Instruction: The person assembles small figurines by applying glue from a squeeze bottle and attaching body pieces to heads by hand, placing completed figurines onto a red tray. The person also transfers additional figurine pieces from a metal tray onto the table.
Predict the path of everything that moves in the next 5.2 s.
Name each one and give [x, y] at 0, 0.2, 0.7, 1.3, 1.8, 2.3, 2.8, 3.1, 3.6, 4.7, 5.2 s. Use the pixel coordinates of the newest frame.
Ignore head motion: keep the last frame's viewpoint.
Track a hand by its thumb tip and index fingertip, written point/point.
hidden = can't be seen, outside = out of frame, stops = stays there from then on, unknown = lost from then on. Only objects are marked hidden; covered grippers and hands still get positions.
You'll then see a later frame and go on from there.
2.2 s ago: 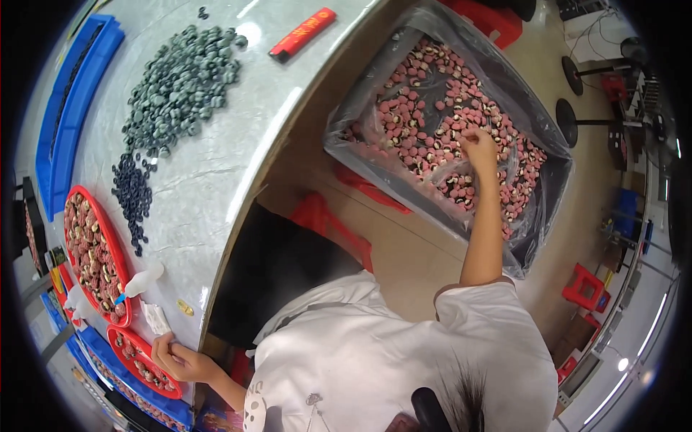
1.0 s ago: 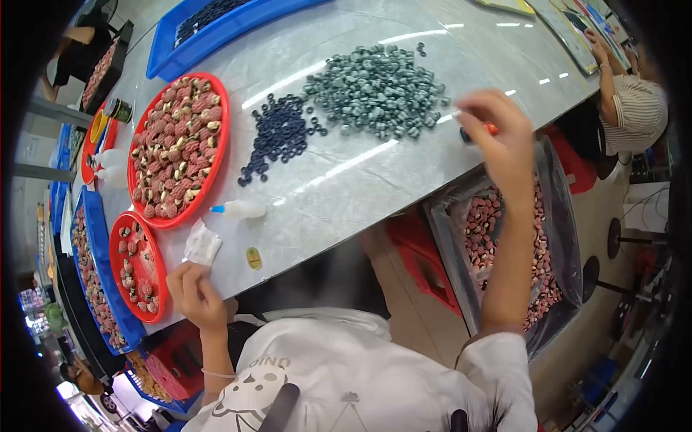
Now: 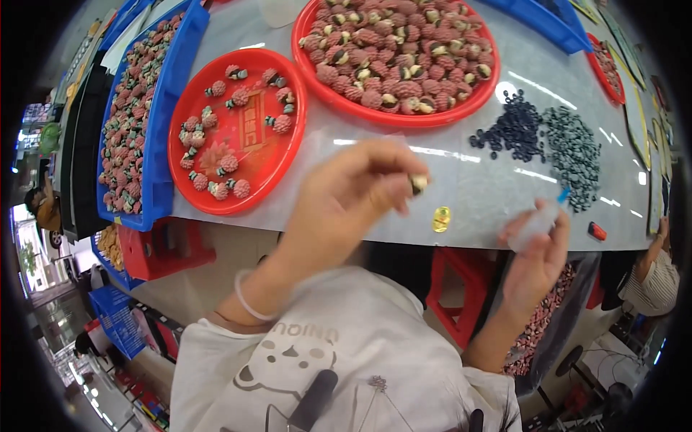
glue squeeze bottle with blue needle tip: [536, 225] [535, 238] [498, 180] [499, 233] [528, 190] [497, 179] [497, 179] [497, 179] [497, 179] [497, 179] [548, 210]
pink-haired figurine head: [415, 184] [409, 196] [400, 185] [405, 191] [404, 192] [392, 201] [399, 199] [399, 205] [444, 228] [271, 117] hidden
gray-green figurine body: hidden hidden hidden hidden hidden hidden hidden [602, 182] [538, 238] [266, 131] hidden
left hand: [410, 174]/[421, 163] [405, 215]/[411, 190] [402, 191]/[403, 170] [406, 190]/[406, 174] [398, 194]/[408, 176] [387, 203]/[390, 186] [397, 201]/[396, 184] [398, 203]/[398, 187] [445, 229]/[446, 202] [292, 139]/[297, 99] [405, 85]/[406, 73]
right hand: [539, 234]/[537, 199] [548, 250]/[543, 213] [543, 190]/[515, 161] [530, 298]/[540, 216] [547, 232]/[550, 193] [567, 186]/[576, 165] [578, 157]/[580, 146] [609, 190]/[604, 168] [550, 242]/[538, 210] [503, 232]/[532, 206] [551, 219]/[553, 197]

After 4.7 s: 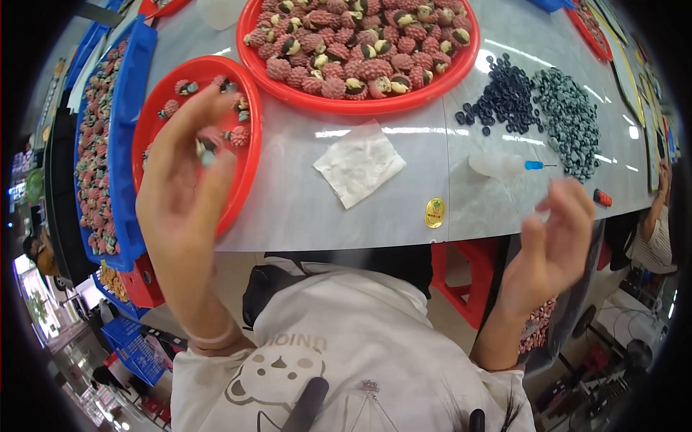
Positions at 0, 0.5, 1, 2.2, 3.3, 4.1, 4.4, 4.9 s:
glue squeeze bottle with blue needle tip: [498, 164] [556, 189] [533, 197] [479, 146] stops
pink-haired figurine head: hidden hidden [411, 193] [400, 194] [413, 214] stops
left hand: [237, 158]/[235, 109] [362, 64]/[363, 50] [407, 193]/[420, 168] [396, 198]/[399, 177] [406, 222]/[411, 192] [411, 213]/[409, 195] stops
right hand: [507, 223]/[539, 190] [560, 201]/[558, 172] [571, 215]/[546, 162] [477, 164]/[498, 136] [568, 193]/[572, 161] [630, 161]/[634, 157] [596, 114]/[596, 107] [590, 129]/[589, 118]

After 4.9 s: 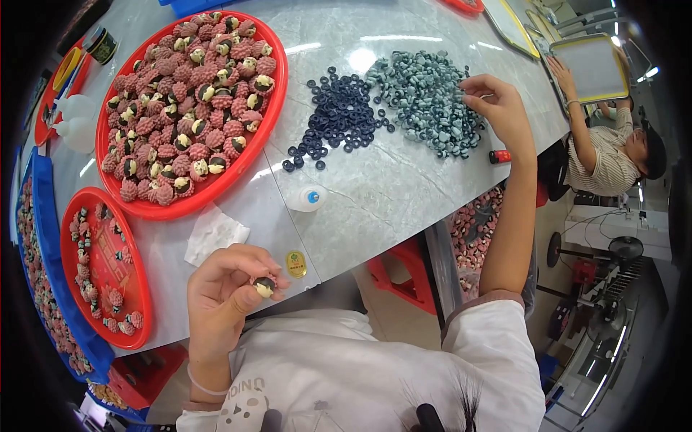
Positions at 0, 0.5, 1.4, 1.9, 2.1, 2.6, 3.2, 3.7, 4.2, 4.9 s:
glue squeeze bottle with blue needle tip: [306, 199] [306, 199] [306, 199] [306, 199] [306, 199] [306, 199] [306, 199] [306, 199] [311, 179] [379, 241]
pink-haired figurine head: [264, 285] [266, 287] [279, 314] [302, 348] [297, 346] [285, 330] [284, 324] [267, 308] hidden hidden
gray-green figurine body: hidden [462, 89] [472, 185] [372, 259] [359, 266] [356, 273] [312, 319] [279, 313] hidden hidden
left hand: [256, 292]/[261, 271] [263, 293]/[259, 270] [273, 317]/[268, 290] [292, 361]/[301, 315] [289, 365]/[300, 318] [272, 342]/[286, 298] [262, 344]/[282, 286] [285, 350]/[268, 292] [137, 176]/[131, 159] [248, 292]/[257, 245]
right hand: [469, 99]/[465, 87] [468, 92]/[464, 83] [484, 204]/[487, 169] [388, 284]/[379, 242] [367, 289]/[365, 244] [362, 293]/[369, 257] [313, 347]/[326, 315] [289, 336]/[299, 316] [327, 193]/[329, 152] [437, 240]/[408, 181]

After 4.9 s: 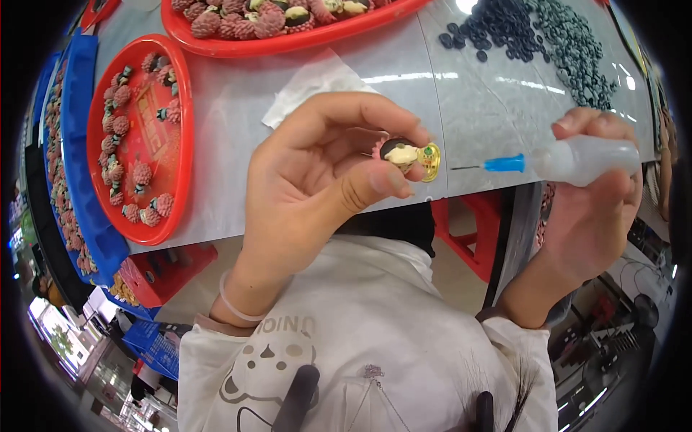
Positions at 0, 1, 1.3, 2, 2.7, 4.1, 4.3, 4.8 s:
glue squeeze bottle with blue needle tip: [580, 160] [601, 161] [499, 89] [497, 85] [497, 85] [497, 85] [497, 85] [578, 126]
pink-haired figurine head: [397, 153] [399, 154] [386, 164] [402, 168] [423, 207] [399, 189] [122, 122] hidden
gray-green figurine body: hidden hidden hidden [559, 41] [530, 178] [415, 204] hidden hidden
left hand: [398, 167]/[399, 114] [403, 161]/[399, 119] [382, 170]/[379, 137] [400, 176]/[392, 142] [422, 217]/[418, 150] [415, 238]/[421, 159] [150, 115]/[146, 77] [173, 26]/[231, 15]
right hand: [623, 186]/[585, 114] [619, 226]/[609, 137] [481, 109]/[502, 74] [572, 43]/[566, 32] [547, 198]/[533, 146] [417, 225]/[443, 214] [546, 167]/[578, 124] [585, 147]/[572, 95]

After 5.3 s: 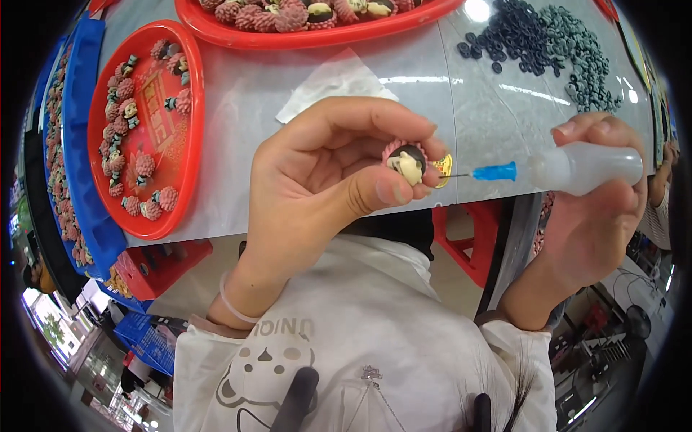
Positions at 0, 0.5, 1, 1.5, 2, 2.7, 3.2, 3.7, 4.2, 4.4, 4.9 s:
glue squeeze bottle with blue needle tip: [582, 168] [574, 219] [544, 101] [484, 90] [484, 90] [484, 90] [484, 90] [484, 90] [484, 90] [484, 90] [504, 107]
pink-haired figurine head: [404, 161] [405, 168] [414, 162] [405, 170] [406, 168] [436, 222] [435, 216] [111, 147] hidden hidden hidden
gray-green figurine body: hidden hidden hidden [556, 50] [614, 126] [470, 226] [459, 220] [118, 155] hidden hidden hidden
left hand: [421, 186]/[406, 119] [424, 200]/[407, 124] [423, 184]/[409, 125] [407, 198]/[402, 142] [414, 197]/[409, 133] [448, 262]/[417, 168] [442, 258]/[424, 182] [132, 144]/[131, 97] [133, 133]/[139, 85] outside [331, 79]/[366, 73]
right hand: [621, 202]/[581, 117] [590, 268]/[607, 159] [532, 122]/[562, 87] [576, 64]/[576, 49] [620, 143]/[614, 102] [467, 240]/[500, 230] [454, 227]/[487, 226] [536, 228]/[533, 169] [554, 175]/[547, 160] [566, 148]/[562, 131] [493, 130]/[492, 77]

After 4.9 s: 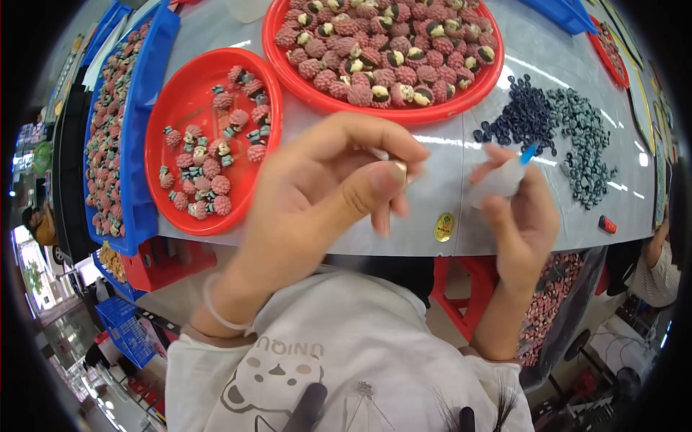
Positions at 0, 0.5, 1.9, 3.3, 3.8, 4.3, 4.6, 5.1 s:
glue squeeze bottle with blue needle tip: [500, 181] [539, 228] [477, 168] [477, 168] [477, 168] [484, 164] [533, 189] [554, 238]
pink-haired figurine head: [396, 171] [419, 213] [406, 214] [435, 256] [416, 226] hidden hidden hidden
gray-green figurine body: hidden hidden hidden [458, 261] [425, 234] hidden hidden hidden
left hand: [397, 161]/[410, 153] [423, 219]/[428, 186] [404, 217]/[404, 195] [439, 280]/[429, 225] [436, 250]/[431, 201] [358, 52]/[373, 35] [364, 48]/[363, 27] [412, 205]/[412, 167]
right hand: [489, 198]/[496, 156] [553, 261]/[557, 196] [536, 169]/[538, 148] [438, 288]/[471, 261] [422, 277]/[450, 240] [479, 183]/[494, 146] [531, 194]/[550, 156] [557, 257]/[566, 200]

